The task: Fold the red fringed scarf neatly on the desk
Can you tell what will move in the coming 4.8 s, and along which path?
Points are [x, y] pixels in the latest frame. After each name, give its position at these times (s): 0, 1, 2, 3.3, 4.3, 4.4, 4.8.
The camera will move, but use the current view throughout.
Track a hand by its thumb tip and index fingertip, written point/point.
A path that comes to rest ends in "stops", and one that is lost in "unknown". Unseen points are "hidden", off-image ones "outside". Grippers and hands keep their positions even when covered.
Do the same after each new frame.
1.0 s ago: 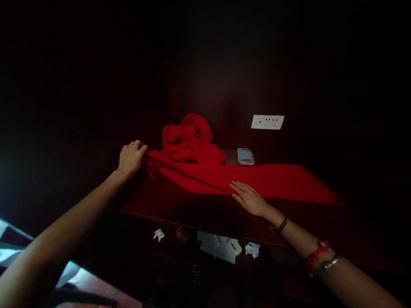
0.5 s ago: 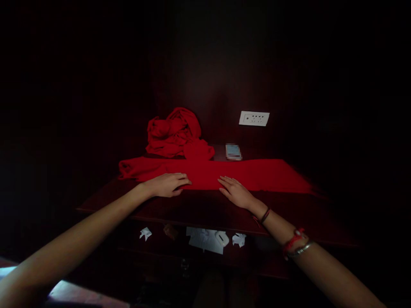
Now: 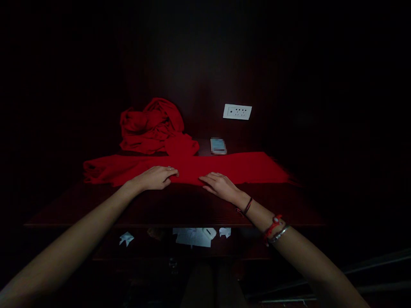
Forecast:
left hand: [169, 179]/[178, 177] [179, 182]/[179, 181] [175, 181]/[179, 180] [148, 175]/[154, 173] [146, 175]/[152, 171] [143, 175]/[149, 170] [153, 187]/[157, 175]
right hand: [205, 186]/[199, 179] [196, 178]/[197, 179] [204, 181]/[202, 182] [206, 182]/[206, 183] [206, 182]/[205, 184] [207, 182]/[206, 184] [203, 184]/[202, 186]

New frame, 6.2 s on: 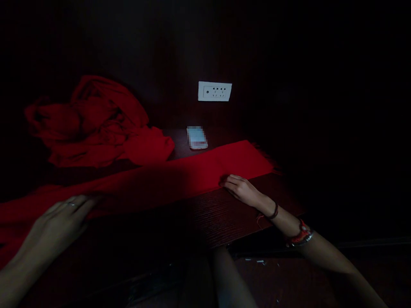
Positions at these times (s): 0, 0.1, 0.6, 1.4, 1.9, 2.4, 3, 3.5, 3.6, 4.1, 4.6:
left hand: [86, 217]/[104, 200] [77, 221]/[95, 201] [122, 217]/[133, 190] [203, 194]/[213, 180] [205, 183]/[208, 181] [205, 185]/[206, 180] [211, 190]/[212, 190] [217, 193]/[217, 186] [220, 197]/[220, 183] [218, 194]/[221, 181] [196, 176]/[191, 164]
right hand: [225, 189]/[220, 188] [227, 190]/[220, 188] [242, 181]/[235, 171] [237, 185]/[230, 173] [230, 184]/[229, 182] [229, 184]/[228, 183] [232, 182]/[228, 181] [242, 181]/[235, 177] [241, 181]/[234, 171] [227, 170]/[223, 159] [217, 162]/[214, 154]

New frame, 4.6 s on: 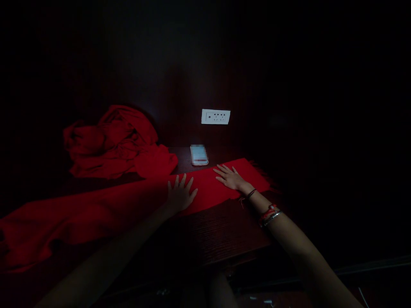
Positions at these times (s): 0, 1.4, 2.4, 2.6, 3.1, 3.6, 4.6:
left hand: [196, 190]/[192, 179] [197, 190]/[189, 177] [183, 195]/[178, 183] [169, 200]/[165, 187] [164, 197]/[161, 185] [160, 196]/[157, 185] [145, 201]/[137, 188]
right hand: [216, 178]/[213, 170] [225, 178]/[223, 167] [205, 193]/[203, 182] unknown

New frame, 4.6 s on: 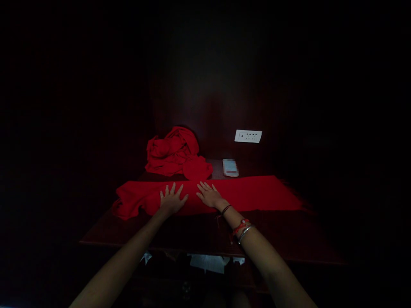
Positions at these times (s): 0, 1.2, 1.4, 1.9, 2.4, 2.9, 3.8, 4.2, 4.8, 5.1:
red fringed scarf: [202, 196] [202, 196] [204, 197] [207, 198] [205, 197] [205, 195] [210, 191] [232, 181] [257, 189] [256, 191]
left hand: [187, 196]/[182, 186] [189, 196]/[190, 188] [181, 198]/[183, 190] [145, 212]/[152, 192] [168, 211]/[181, 201] [194, 209]/[194, 209] [206, 173]/[205, 175] [238, 156]/[240, 157] [271, 169]/[272, 167] [270, 176]/[271, 174]
right hand: [197, 193]/[199, 185] [231, 206]/[228, 195] [223, 217]/[216, 206] [213, 213]/[208, 213] [216, 209]/[210, 206] [213, 208]/[213, 209] [221, 206]/[214, 199] [270, 186]/[258, 178] [301, 196]/[293, 191] [299, 205]/[291, 199]

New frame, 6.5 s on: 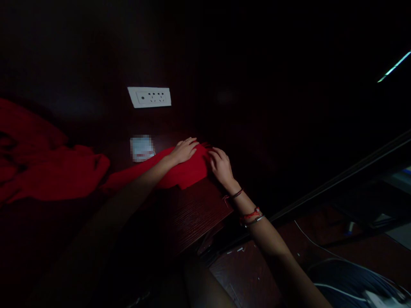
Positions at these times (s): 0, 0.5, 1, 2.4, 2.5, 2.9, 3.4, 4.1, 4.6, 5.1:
red fringed scarf: [173, 170] [173, 170] [171, 171] [164, 167] stops
left hand: [195, 150]/[199, 143] [189, 163]/[190, 154] [194, 153]/[197, 146] [126, 184]/[144, 169] [118, 180]/[135, 164] [147, 189]/[151, 172] [145, 172]/[155, 167] [152, 175]/[157, 170] [142, 171]/[151, 163] [165, 184]/[170, 178]
right hand: [212, 159]/[208, 152] [202, 168]/[206, 159] [197, 155]/[202, 147] [202, 164]/[200, 164] [202, 163]/[201, 164] [187, 172]/[184, 170] [177, 168]/[175, 165] [173, 176]/[167, 162] [181, 160]/[179, 158] [181, 173]/[177, 173]

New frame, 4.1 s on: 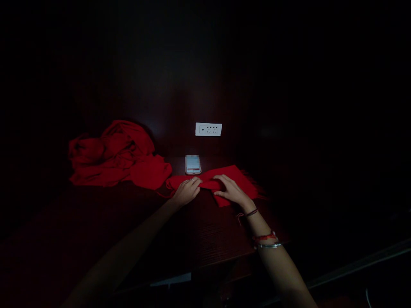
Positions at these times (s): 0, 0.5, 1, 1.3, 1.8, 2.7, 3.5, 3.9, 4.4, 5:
red fringed scarf: [209, 182] [209, 182] [210, 183] [209, 182] [209, 183] [208, 184] [208, 185] [203, 190] stops
left hand: [198, 187]/[202, 184] [192, 182]/[199, 177] [206, 198]/[210, 193] [202, 200]/[201, 198] [178, 183]/[182, 181] [180, 191]/[180, 188] [175, 199]/[175, 197] [158, 202]/[157, 199] [166, 203]/[167, 203] [148, 202]/[156, 203]
right hand: [215, 192]/[213, 179] [223, 180]/[222, 178] [221, 191]/[218, 191] [220, 197]/[218, 195] [220, 196]/[219, 197] [220, 195]/[218, 196] [220, 197]/[219, 198] stops

